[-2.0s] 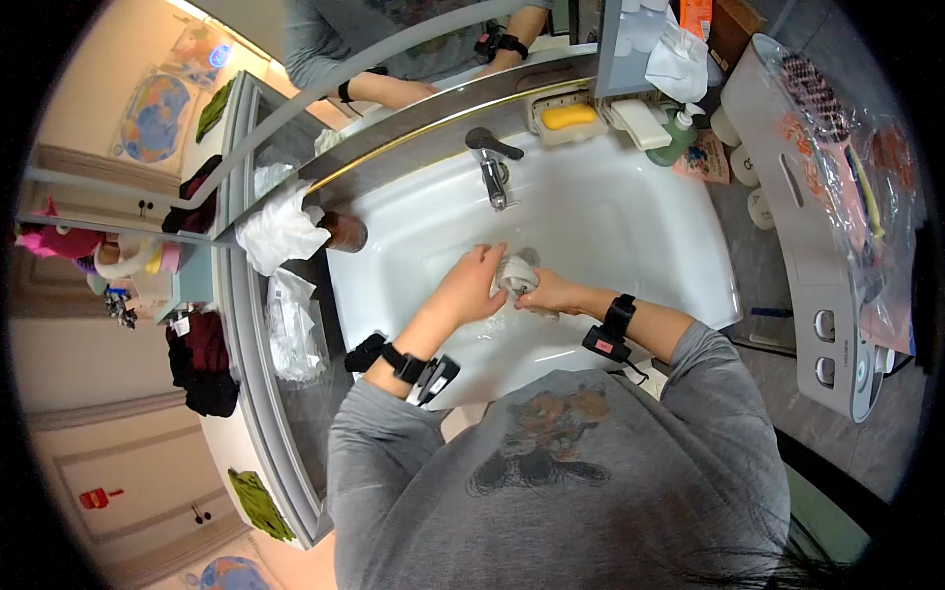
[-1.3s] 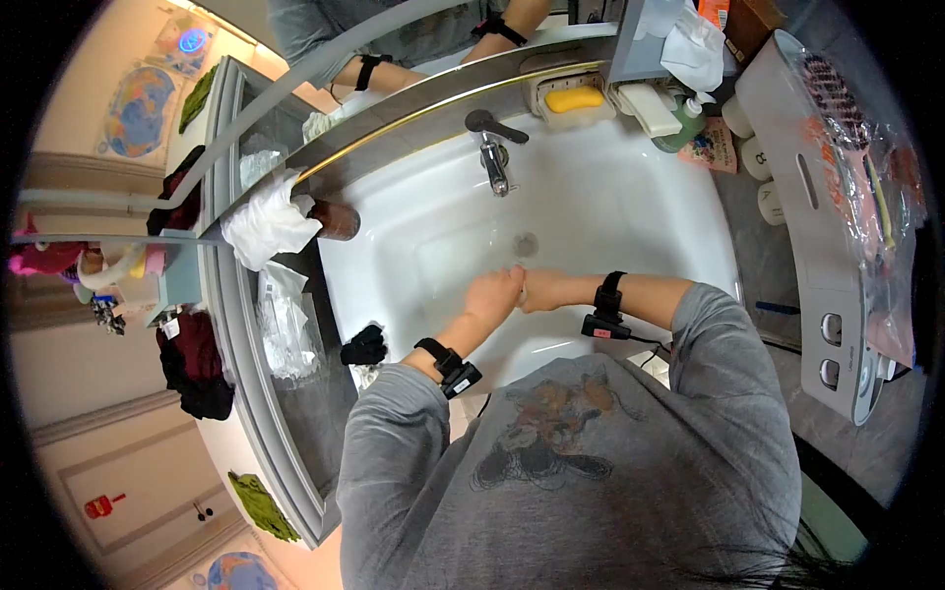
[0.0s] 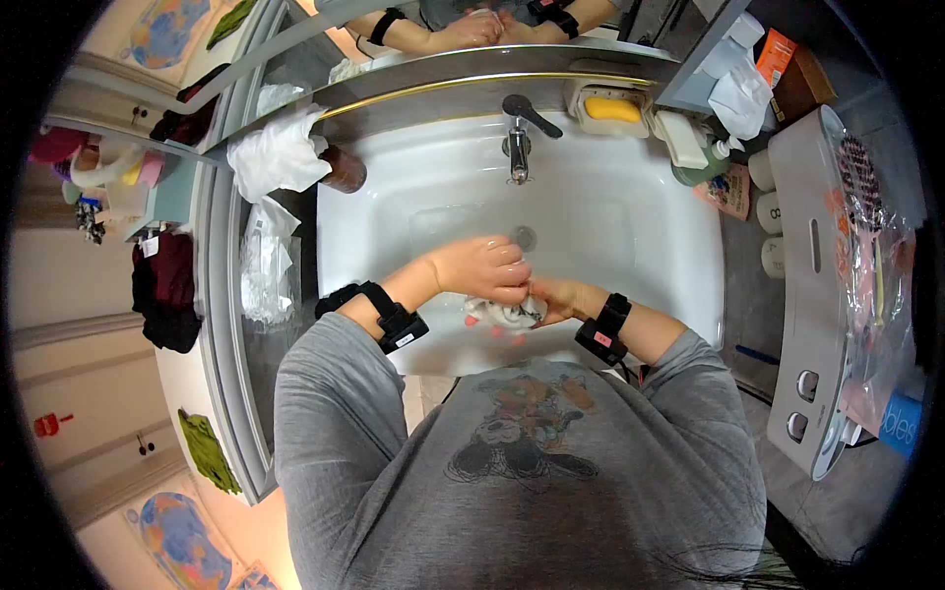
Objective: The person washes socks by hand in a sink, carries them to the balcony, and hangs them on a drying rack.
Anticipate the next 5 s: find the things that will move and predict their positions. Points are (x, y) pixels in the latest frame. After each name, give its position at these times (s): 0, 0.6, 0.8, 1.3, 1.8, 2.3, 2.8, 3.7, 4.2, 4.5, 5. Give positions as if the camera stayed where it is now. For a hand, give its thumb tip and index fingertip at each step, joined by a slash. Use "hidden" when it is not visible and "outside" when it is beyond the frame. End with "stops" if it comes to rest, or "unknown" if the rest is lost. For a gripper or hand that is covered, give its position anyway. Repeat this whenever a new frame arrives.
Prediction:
white socks with dark markings: (506, 310) (510, 258) (507, 259) (505, 273) (516, 260) (520, 316) (503, 279) (502, 286) (329, 278) (332, 326) (355, 430)
black socks: (334, 304) (334, 304) (334, 304) (334, 304) (334, 304) (334, 304) (334, 304) (334, 304) (334, 304) (327, 334) (345, 440)
bunch of off-white socks: (345, 343) (345, 343) (345, 343) (345, 343) (345, 343) (345, 343) (345, 343) (345, 343) (345, 343) (337, 357) (360, 448)
left hand: (509, 286)/(517, 287) (513, 267)/(505, 264) (525, 272)/(519, 278) (515, 283)/(500, 289) (501, 293)/(503, 242) (514, 295)/(531, 286) (507, 285)/(506, 282) (493, 295)/(479, 266) (341, 361)/(328, 364) (339, 338)/(338, 346) (347, 449)/(345, 437)
right hand: (532, 283)/(475, 297) (515, 256)/(516, 248) (510, 249)/(512, 242) (509, 270)/(507, 262) (513, 288)/(517, 284) (502, 322)/(515, 325) (512, 276)/(512, 269) (517, 297)/(516, 284) (341, 302)/(340, 280) (340, 345)/(333, 324) (366, 442)/(349, 431)

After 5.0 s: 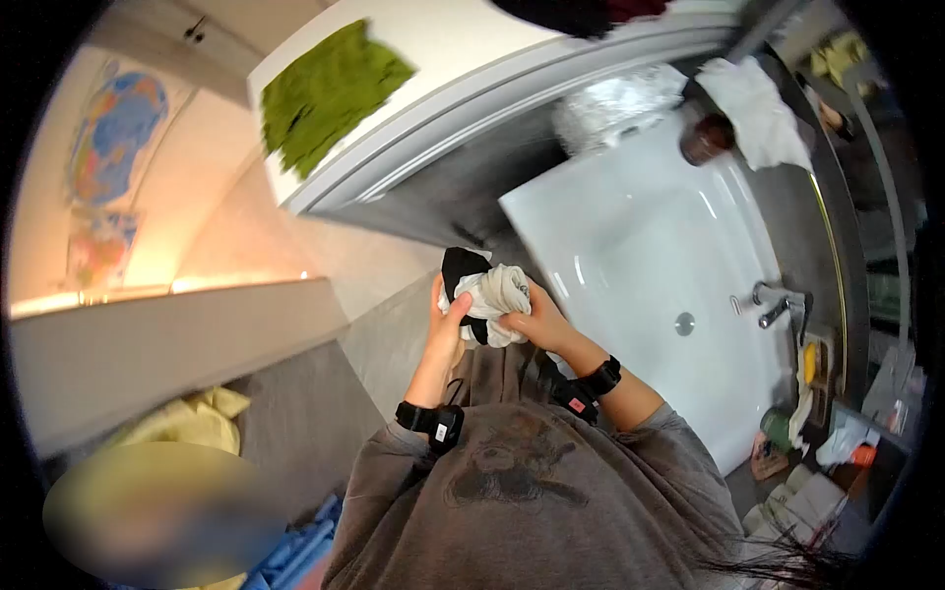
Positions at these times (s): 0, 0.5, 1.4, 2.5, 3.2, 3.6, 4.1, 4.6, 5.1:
white socks with dark markings: (506, 292) (295, 291) (157, 166) (111, 269) (102, 327) (100, 345) (95, 353) (85, 320) (82, 306)
black socks: (464, 277) (282, 339) (163, 181) (120, 276) (107, 333) (105, 350) (99, 362) (90, 339) (84, 325)
bunch of off-white socks: (471, 302) (284, 314) (153, 186) (118, 284) hidden hidden (98, 360) (91, 335) (85, 323)
left hand: (460, 289)/(452, 268) (275, 346)/(284, 325) (155, 179)/(159, 186) (115, 276)/(122, 282) (104, 333)/(108, 334) (102, 349)/(106, 351) (97, 364)/(100, 361) (89, 340)/(91, 337) (83, 326)/(86, 324)
right hand: (504, 316)/(492, 282) (299, 319)/(294, 309) (154, 185)/(158, 180) (111, 275)/(114, 277) (100, 332)/(105, 331) (98, 348)/(103, 348) (93, 353)/(96, 354) (85, 322)/(86, 321) (82, 307)/(83, 306)

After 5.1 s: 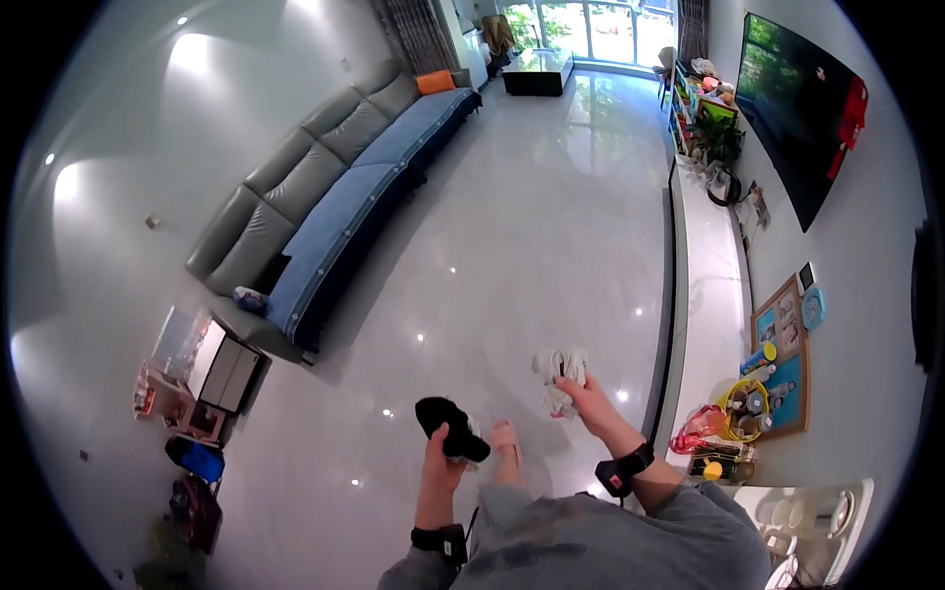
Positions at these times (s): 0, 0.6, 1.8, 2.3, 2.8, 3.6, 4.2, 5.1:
white socks with dark markings: (561, 376) (578, 196) (575, 79) (566, 52) (581, 45) (597, 32) (620, 29) (651, 33)
black socks: (450, 426) (487, 186) (531, 60) (538, 43) (564, 29) (580, 20) (603, 19) (648, 22)
bunch of off-white socks: (474, 434) hidden (533, 78) hidden hidden (578, 30) (602, 27) hidden
left hand: (445, 427)/(455, 418) (487, 198)/(496, 205) (532, 68)/(534, 72) (537, 50)/(539, 54) (565, 36)/(566, 40) (580, 26)/(582, 29) (602, 24)/(604, 26) (649, 28)/(651, 31)
right hand: (559, 382)/(555, 376) (575, 193)/(576, 196) (573, 76)/(577, 78) (564, 49)/(567, 52) (578, 43)/(582, 46) (595, 30)/(599, 33) (618, 28)/(622, 30) (649, 31)/(653, 34)

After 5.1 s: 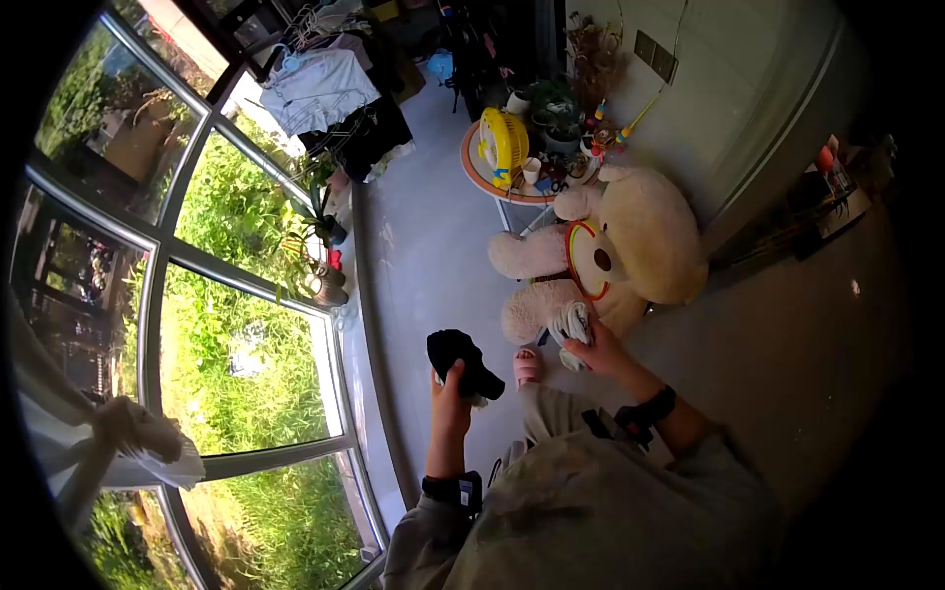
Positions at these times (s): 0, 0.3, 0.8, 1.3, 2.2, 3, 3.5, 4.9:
white socks with dark markings: (570, 329) (562, 258) (660, 250) (672, 220) hidden (682, 224) stops
black socks: (464, 363) (472, 262) (604, 209) (665, 207) (668, 193) (672, 200) stops
bunch of off-white socks: hidden hidden (570, 228) (656, 191) (646, 189) (635, 167) (624, 159) (342, 177)
small cream sock: hidden hidden hidden hidden hidden hidden (587, 166) (302, 184)
left hand: (460, 362)/(454, 349) (469, 257)/(464, 250) (603, 195)/(596, 195) (664, 210)/(652, 182) (636, 195)/(639, 171) (624, 158)/(627, 153) (577, 130)/(587, 126) (302, 181)/(300, 174)
right hand: (566, 343)/(568, 318) (557, 270)/(563, 256) (645, 246)/(660, 250) (659, 223)/(686, 217) (654, 196)/(664, 180) (642, 184)/(652, 161) (628, 164)/(619, 159) (338, 171)/(338, 167)

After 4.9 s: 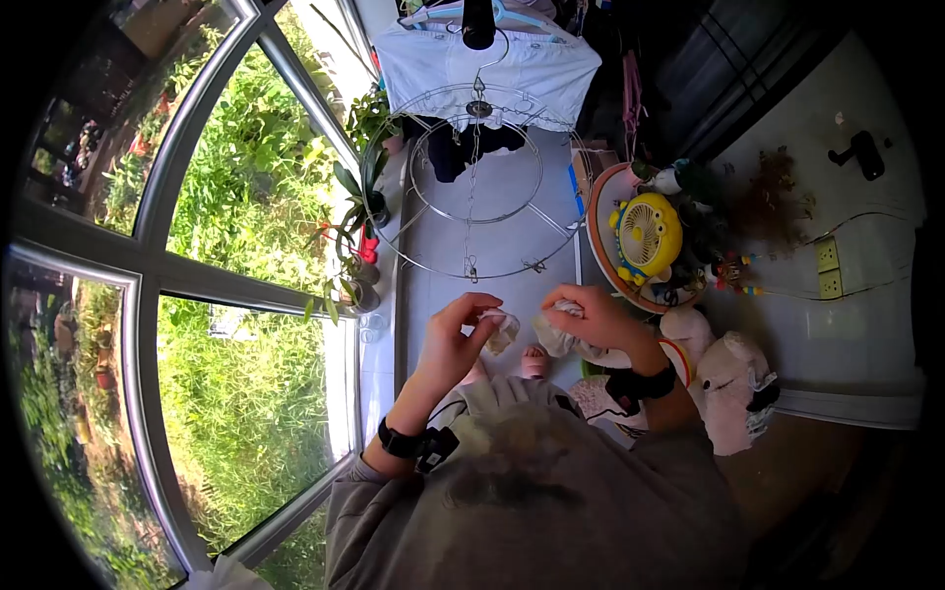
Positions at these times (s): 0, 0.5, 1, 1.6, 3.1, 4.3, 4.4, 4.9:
bunch of off-white socks: (558, 329) (490, 299) (505, 257) (532, 260) (582, 243) (569, 278) (560, 267) (544, 249)
small cream sock: (499, 330) (440, 257) (465, 268) (447, 255) (476, 249) (546, 256) (528, 257) (429, 264)
left hand: (497, 321)/(495, 304) (422, 251)/(411, 249) (447, 286)/(449, 277) (439, 249)/(422, 225) (454, 234)/(441, 231) (529, 230)/(522, 209) (539, 254)/(538, 233) (530, 277)/(527, 256)
right hand: (554, 314)/(545, 294) (467, 282)/(476, 256) (487, 219)/(497, 216) (520, 238)/(513, 214) (593, 215)/(591, 209) (537, 247)/(536, 236) (542, 227)/(542, 218) (548, 222)/(542, 218)

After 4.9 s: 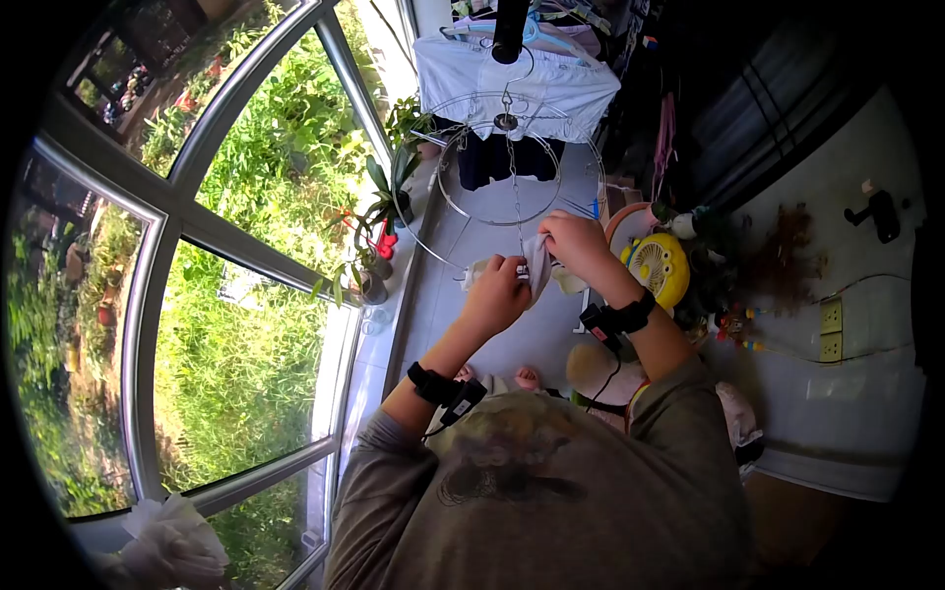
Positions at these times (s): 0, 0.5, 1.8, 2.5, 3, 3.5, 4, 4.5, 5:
bunch of off-white socks: (542, 263) (521, 255) (536, 250) (507, 286) (494, 284) (498, 279) (505, 268) (519, 266) (519, 266)
small white sock: hidden (492, 283) (484, 257) (482, 285) (473, 266) stops
left hand: (523, 286)/(524, 266) (469, 286)/(476, 272) (484, 296)/(485, 274) (472, 273)/(476, 265) (426, 282)/(424, 278) (432, 268)/(426, 263) (451, 271)/(441, 274) (506, 285)/(510, 271) (658, 359)/(666, 354)
right hand: (549, 237)/(545, 233) (527, 250)/(523, 242) (536, 237)/(512, 223) (519, 276)/(510, 267) (485, 285)/(501, 274) (497, 261)/(503, 261) (509, 265)/(510, 256) (552, 272)/(549, 246) (687, 385)/(701, 371)

